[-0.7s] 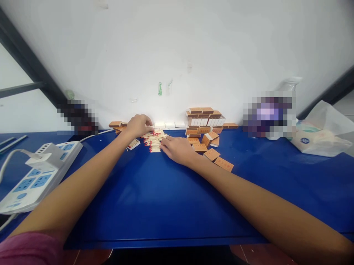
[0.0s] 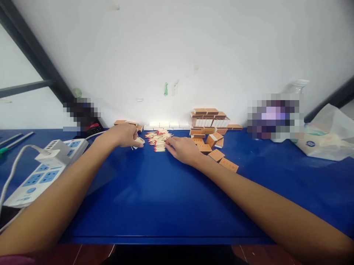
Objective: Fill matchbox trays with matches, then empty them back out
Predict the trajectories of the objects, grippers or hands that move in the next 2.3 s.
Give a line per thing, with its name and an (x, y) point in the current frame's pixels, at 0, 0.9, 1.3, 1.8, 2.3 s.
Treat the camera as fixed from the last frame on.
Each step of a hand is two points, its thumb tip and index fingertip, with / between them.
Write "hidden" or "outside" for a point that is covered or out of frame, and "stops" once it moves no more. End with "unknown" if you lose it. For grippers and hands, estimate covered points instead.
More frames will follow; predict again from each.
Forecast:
left hand: (143, 146)/(135, 141) (145, 147)/(142, 139) (145, 149)/(140, 143) (142, 150)/(138, 138) (144, 154)/(141, 142)

